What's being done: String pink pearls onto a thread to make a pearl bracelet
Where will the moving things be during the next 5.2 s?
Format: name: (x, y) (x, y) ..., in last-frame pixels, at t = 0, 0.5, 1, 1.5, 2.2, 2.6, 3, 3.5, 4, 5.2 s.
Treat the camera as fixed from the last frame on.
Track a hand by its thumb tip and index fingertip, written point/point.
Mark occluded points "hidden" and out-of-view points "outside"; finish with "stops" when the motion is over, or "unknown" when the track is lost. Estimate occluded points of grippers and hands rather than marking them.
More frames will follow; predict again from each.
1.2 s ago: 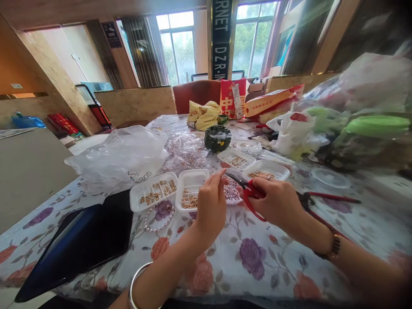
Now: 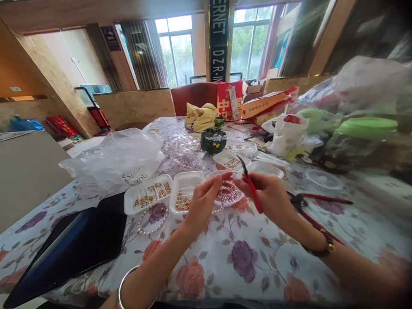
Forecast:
red-handled scissors: (250, 183) (246, 184) (250, 186) (256, 178) (259, 174) (260, 175) (260, 175) (258, 175) (258, 175) (247, 193)
pink pearl strand on thread: (225, 194) (229, 199) (232, 199) (232, 207) (233, 195) (232, 196) (232, 196) (233, 198) (229, 196) (219, 192)
left hand: (221, 176)/(232, 175) (230, 188)/(234, 200) (235, 194)/(238, 207) (242, 194)/(245, 195) (233, 184)/(238, 205) (236, 185)/(245, 199) (236, 186)/(240, 203) (237, 187)/(243, 206) (233, 184)/(235, 202) (221, 175)/(224, 191)
right hand: (236, 182)/(243, 191) (231, 188)/(230, 184) (231, 190)/(235, 187) (237, 183)/(243, 184) (239, 178)/(246, 181) (240, 179)/(247, 180) (239, 179)/(247, 181) (239, 179)/(246, 180) (240, 178)/(245, 179) (233, 199)/(256, 204)

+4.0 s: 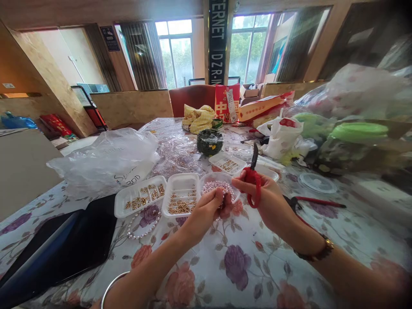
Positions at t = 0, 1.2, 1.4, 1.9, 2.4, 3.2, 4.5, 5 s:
red-handled scissors: (252, 178) (239, 195) (239, 196) (238, 196) (238, 198) (235, 199) (248, 188) (248, 191)
pink pearl strand on thread: (223, 199) (212, 195) (212, 195) (211, 196) (212, 193) (211, 192) (216, 199) (214, 202)
left hand: (227, 187)/(228, 205) (215, 178)/(218, 194) (213, 177)/(218, 193) (212, 178)/(218, 194) (214, 178)/(217, 194) (213, 177)/(214, 196) (225, 167)/(226, 180) (224, 169)/(225, 182)
right hand: (234, 181)/(239, 182) (227, 202)/(250, 207) (225, 203)/(249, 209) (224, 202)/(251, 208) (224, 202)/(250, 211) (227, 200)/(243, 208) (240, 190)/(249, 200) (239, 191)/(252, 202)

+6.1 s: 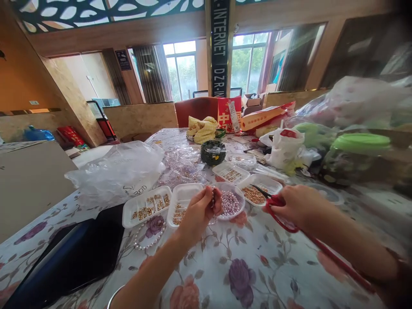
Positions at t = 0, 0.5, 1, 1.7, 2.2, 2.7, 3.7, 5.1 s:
red-handled scissors: (275, 203) (283, 234) (280, 251) stops
pink pearl strand on thread: (213, 205) (218, 206) (220, 208) (226, 208) (230, 208) (232, 209) (233, 214) (235, 213)
left hand: (214, 186)/(220, 196) (218, 194)/(230, 198) (221, 196)/(234, 199) (226, 198)/(237, 195) (230, 202)/(237, 194) (231, 204)/(236, 198) (236, 210)/(234, 221) (235, 209)/(233, 220)
right hand: (270, 206)/(281, 213) (294, 234)/(295, 236) (262, 217)/(277, 224) (232, 203)/(220, 198) (231, 202)/(225, 207) (237, 194)/(241, 210) (233, 201)/(243, 223) (234, 203)/(246, 216)

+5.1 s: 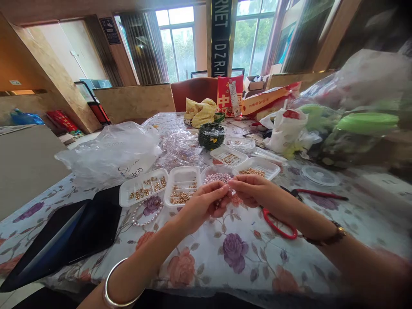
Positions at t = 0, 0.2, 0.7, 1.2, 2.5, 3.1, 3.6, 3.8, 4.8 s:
pink pearl strand on thread: (230, 191) (227, 190) (243, 170) (259, 161) (246, 168) (235, 188) (231, 200) (231, 201) (230, 210)
left hand: (231, 186)/(228, 197) (228, 181)/(231, 201) (224, 178)/(227, 193) (210, 170)/(212, 172) (203, 167)/(199, 158) (214, 175)/(208, 158) (220, 183)/(216, 160) (221, 184)/(217, 160) (226, 193)/(223, 164)
right hand: (229, 181)/(241, 194) (238, 169)/(255, 183) (264, 146)/(270, 161) (285, 141)/(283, 154) (255, 158)/(257, 153) (242, 168)/(238, 162) (231, 180)/(225, 167) (232, 179)/(225, 165) (227, 192)/(218, 167)

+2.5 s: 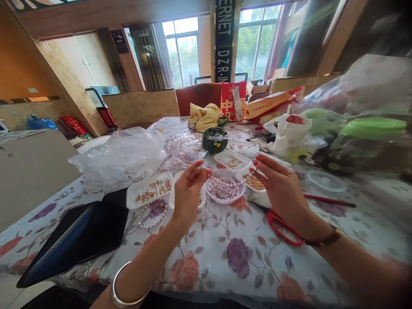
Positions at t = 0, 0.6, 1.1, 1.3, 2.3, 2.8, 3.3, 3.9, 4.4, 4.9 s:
pink pearl strand on thread: (250, 173) (239, 192) (235, 204) (235, 205) (234, 214) (229, 219) (227, 215) (226, 219) (228, 228) (220, 217)
left hand: (207, 172)/(204, 162) (218, 180)/(212, 162) (225, 187)/(220, 165) (225, 188)/(221, 165) (230, 197)/(227, 168) (232, 198)/(228, 169) (232, 194)/(230, 172) (234, 198)/(218, 161) (238, 211)/(227, 163) (232, 198)/(229, 169)
right hand: (259, 163)/(260, 158) (245, 173)/(242, 167) (235, 184)/(229, 171) (236, 184)/(229, 169) (231, 196)/(223, 171) (229, 202)/(218, 176) (228, 204)/(217, 177) (232, 186)/(227, 185) (228, 196)/(237, 215) (233, 187)/(237, 204)

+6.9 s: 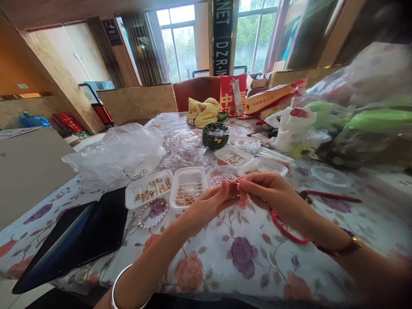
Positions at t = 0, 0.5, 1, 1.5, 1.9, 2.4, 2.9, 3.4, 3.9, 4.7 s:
pink pearl strand on thread: (238, 191) (229, 194) stops
left hand: (230, 181)/(251, 184) (229, 179)/(241, 176) (227, 178)/(240, 178) (230, 181)/(242, 175) (224, 176)/(239, 178) (224, 174)/(238, 176) (231, 179)/(237, 176) (224, 176)/(231, 173) (223, 174)/(230, 172) (225, 177)/(232, 174)
right hand: (239, 182)/(239, 198) (231, 192)/(226, 196) (230, 194)/(224, 195) (230, 193)/(227, 196) (231, 193)/(231, 201) (231, 195)/(229, 201) (229, 194)/(228, 200) (283, 188)/(279, 190) unknown

